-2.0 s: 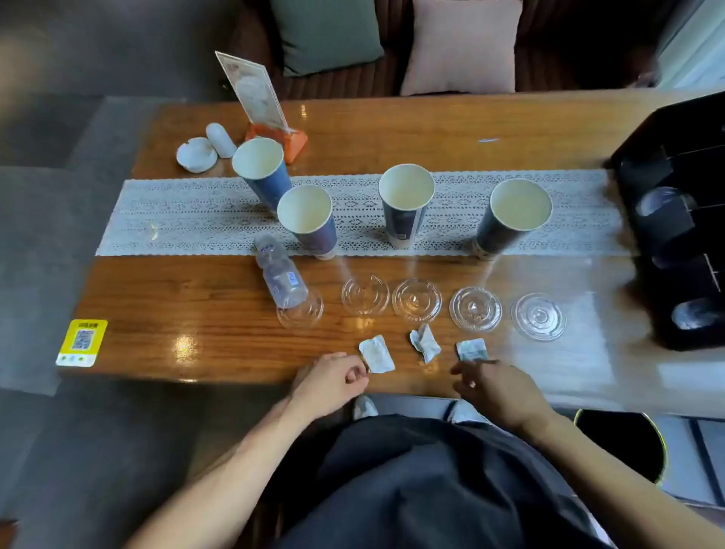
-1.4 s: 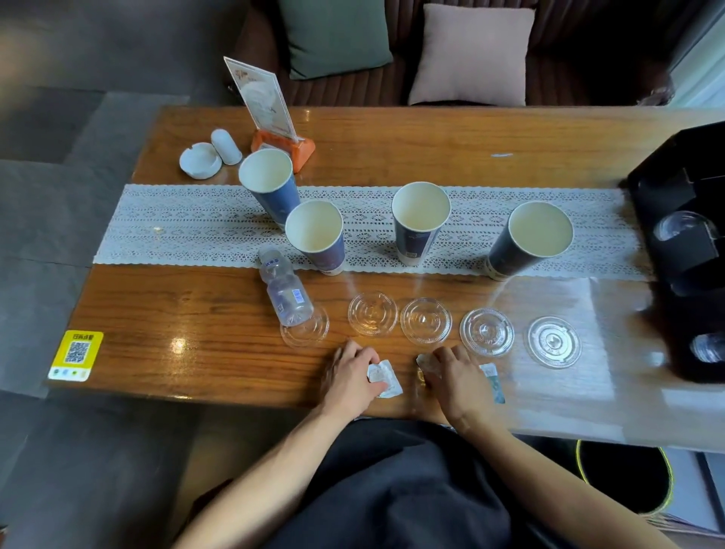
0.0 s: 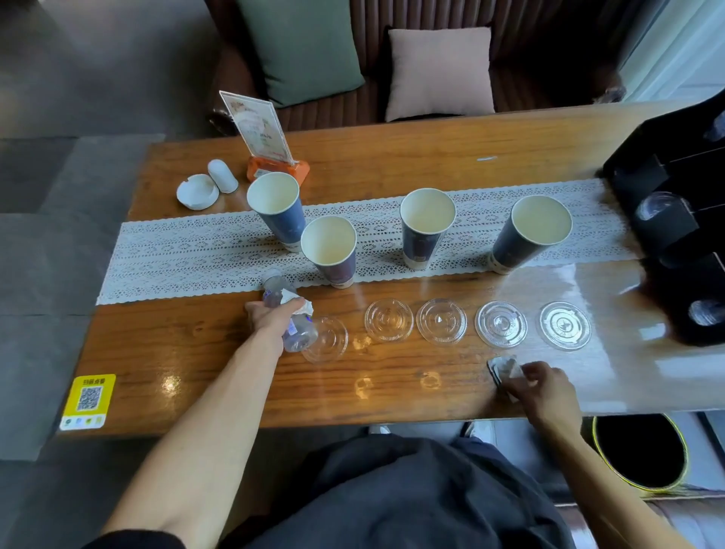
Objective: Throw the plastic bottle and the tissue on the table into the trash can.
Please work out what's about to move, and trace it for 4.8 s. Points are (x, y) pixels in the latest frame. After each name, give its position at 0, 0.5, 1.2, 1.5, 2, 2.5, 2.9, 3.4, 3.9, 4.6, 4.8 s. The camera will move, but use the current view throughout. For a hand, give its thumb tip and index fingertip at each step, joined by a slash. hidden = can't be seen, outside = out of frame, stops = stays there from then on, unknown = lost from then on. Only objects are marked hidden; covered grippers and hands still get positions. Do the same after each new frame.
clear plastic bottle: (290, 318) (284, 322) (496, 363) (619, 393) (678, 466) (584, 448) (585, 439) (591, 441) (608, 440) stops
white tissue: (296, 302) (287, 310) (494, 372) (618, 399) (686, 465) (593, 441) (598, 435) (602, 428) (595, 428) stops
crumpled white tissue: (507, 369) (507, 369) (632, 396) outside outside (673, 481) (645, 458) (645, 457) (693, 438) hidden hidden
folded white tissue: (498, 374) (498, 377) (608, 400) (699, 448) (719, 525) (631, 480) (612, 456) (609, 455) (595, 449) stops
left hand: (306, 299)/(272, 305) (296, 308)/(267, 309) (521, 374)/(500, 342) (698, 413)/(642, 370) outside/(722, 455) (641, 452)/(613, 443) (635, 447)/(614, 442) (645, 443)/(611, 428) (663, 444)/(654, 443) outside (699, 424)/(704, 421)
right hand: (503, 383)/(516, 378) (501, 382)/(507, 374) (612, 401)/(618, 400) (722, 446)/outside outside (663, 481)/(663, 478) (651, 461)/(641, 459) (641, 463)/(640, 463) (671, 461)/(662, 454) outside outside

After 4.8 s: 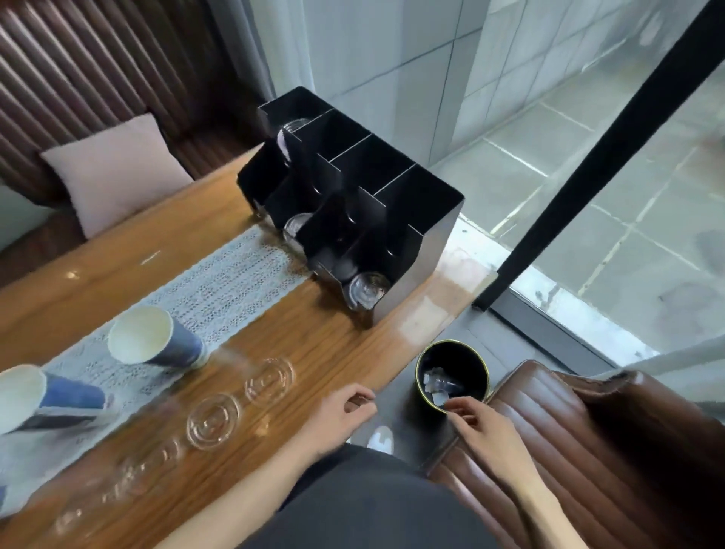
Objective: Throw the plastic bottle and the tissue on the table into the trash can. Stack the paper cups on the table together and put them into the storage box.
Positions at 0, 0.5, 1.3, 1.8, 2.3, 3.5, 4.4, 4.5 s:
left hand: (371, 410)/(375, 404) (253, 470)/(256, 463) outside outside outside outside outside outside
right hand: (449, 420)/(441, 413) (351, 430)/(344, 422) (111, 548)/(94, 523) outside outside outside outside outside

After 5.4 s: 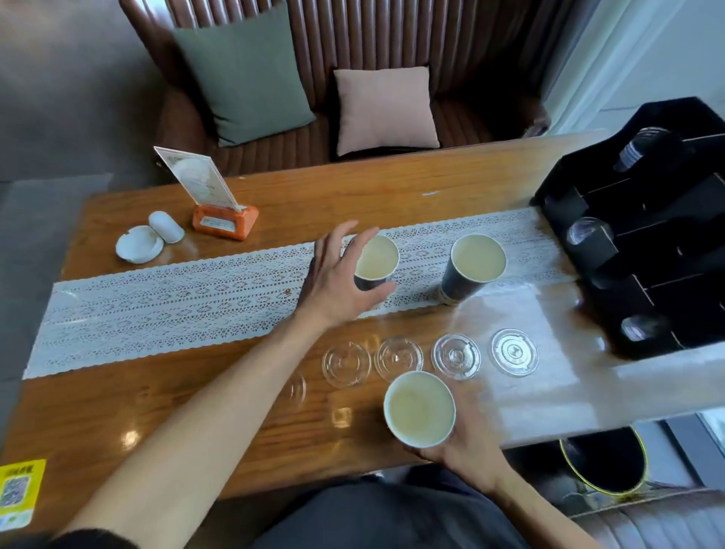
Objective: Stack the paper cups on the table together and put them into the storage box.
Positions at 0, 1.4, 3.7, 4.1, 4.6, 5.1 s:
blue paper cup: (420, 414) (425, 412) (503, 412) (510, 411) stops
blue paper cup: (373, 261) (387, 397) (486, 407) stops
blue paper cup: (472, 267) (472, 267) (472, 267) (470, 274) (496, 310) (536, 393)
left hand: (392, 283)/(373, 230) (424, 425)/(391, 358) (485, 306)/(511, 253) (462, 300)/(505, 269) (518, 338)/(514, 266) (565, 408)/(552, 339)
right hand: (403, 447)/(414, 379) (412, 445)/(415, 379) (496, 448)/(503, 384) (507, 440)/(508, 372) (511, 444)/(513, 373) (504, 442)/(506, 374)

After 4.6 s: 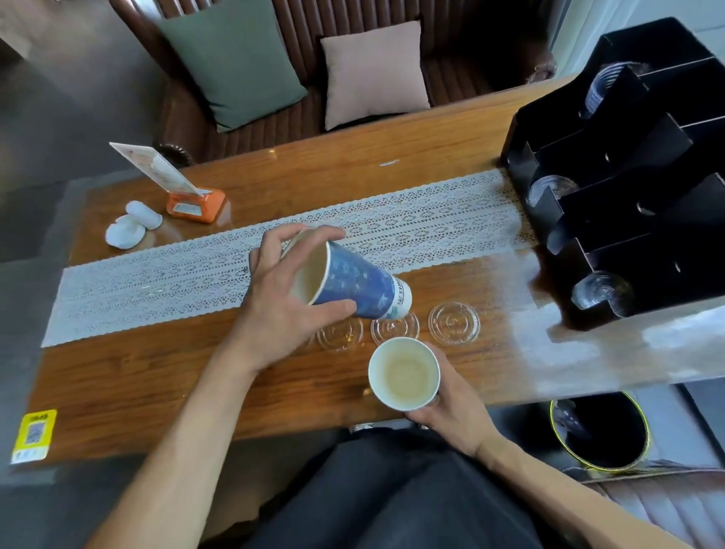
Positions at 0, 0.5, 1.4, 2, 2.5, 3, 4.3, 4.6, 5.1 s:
blue paper cup: (404, 378) (411, 380) (413, 378) (418, 377) (413, 378) (451, 351) outside outside outside
blue paper cup: (349, 281) (378, 360) (414, 374) (417, 372) (450, 363) (516, 335) outside hidden hidden
left hand: (354, 307)/(346, 236) (391, 373)/(384, 307) (434, 396)/(443, 347) (431, 378)/(439, 340) (352, 372)/(378, 369) (390, 383)/(392, 346) outside outside outside
right hand: (400, 409)/(408, 342) (395, 407)/(405, 343) (408, 403)/(406, 348) (396, 394)/(411, 341) (399, 406)/(416, 370) (480, 382)/(470, 339) outside outside outside

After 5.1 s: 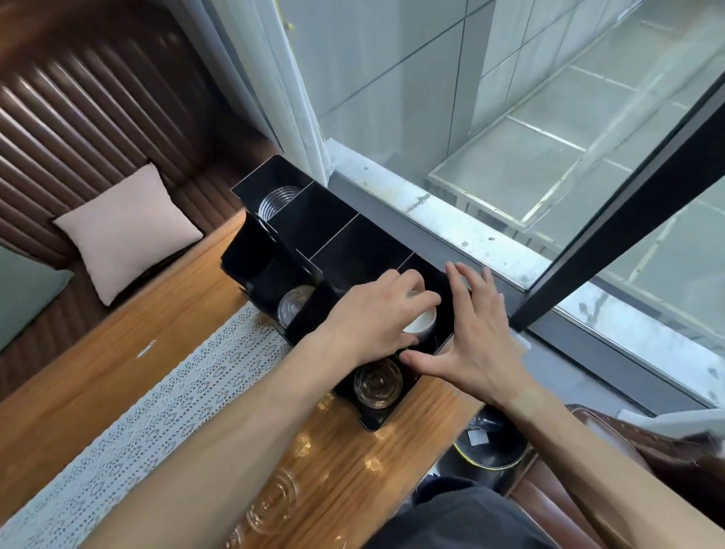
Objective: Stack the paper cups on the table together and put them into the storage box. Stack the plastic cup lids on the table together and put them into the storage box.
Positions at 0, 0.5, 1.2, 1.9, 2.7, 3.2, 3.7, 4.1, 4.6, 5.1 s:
blue paper cup: (420, 320) (425, 316) (410, 337) hidden hidden hidden hidden hidden hidden hidden
left hand: (417, 336)/(434, 296) (415, 333)/(434, 298) (342, 429)/(342, 403) outside outside outside outside outside outside outside
right hand: (399, 354)/(448, 264) (396, 353)/(446, 263) (392, 400)/(388, 363) outside outside outside outside outside outside outside

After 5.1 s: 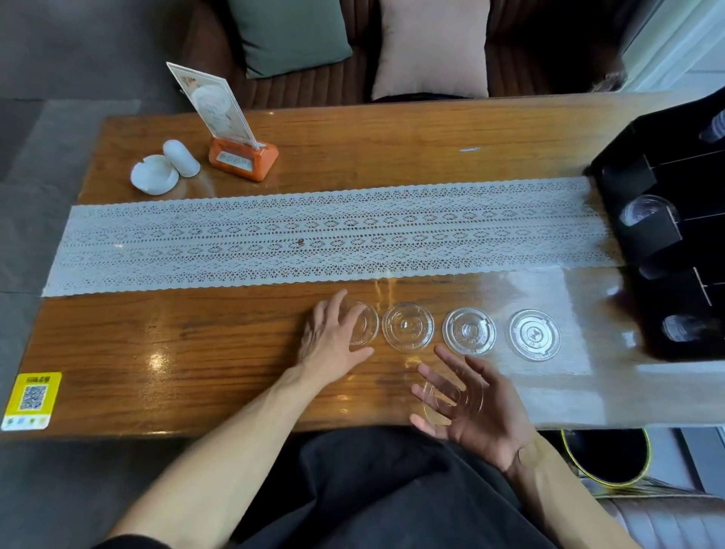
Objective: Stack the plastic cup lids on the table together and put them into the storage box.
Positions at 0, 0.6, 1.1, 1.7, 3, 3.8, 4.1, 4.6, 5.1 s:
clear plastic cup lid: (453, 395) (453, 395) (440, 389) (434, 383) (441, 378) (441, 380) (444, 375) stops
clear plastic cup lid: (355, 325) (353, 329) (421, 380) (429, 382) (438, 377) (437, 379) (437, 374) stops
left hand: (372, 349)/(361, 305) (372, 347)/(357, 313) (438, 415)/(425, 372) (452, 420)/(435, 368) (456, 422)/(444, 363) (448, 422)/(445, 364) (434, 413)/(456, 366) (449, 410)/(457, 375) (438, 411)/(458, 383)
right hand: (458, 356)/(430, 351) (464, 355)/(435, 345) (446, 350)/(413, 340) (443, 341)/(406, 332) (451, 334)/(412, 326) (454, 327)/(402, 333) (455, 322)/(403, 336) (458, 316)/(412, 321) (452, 316)/(401, 330)

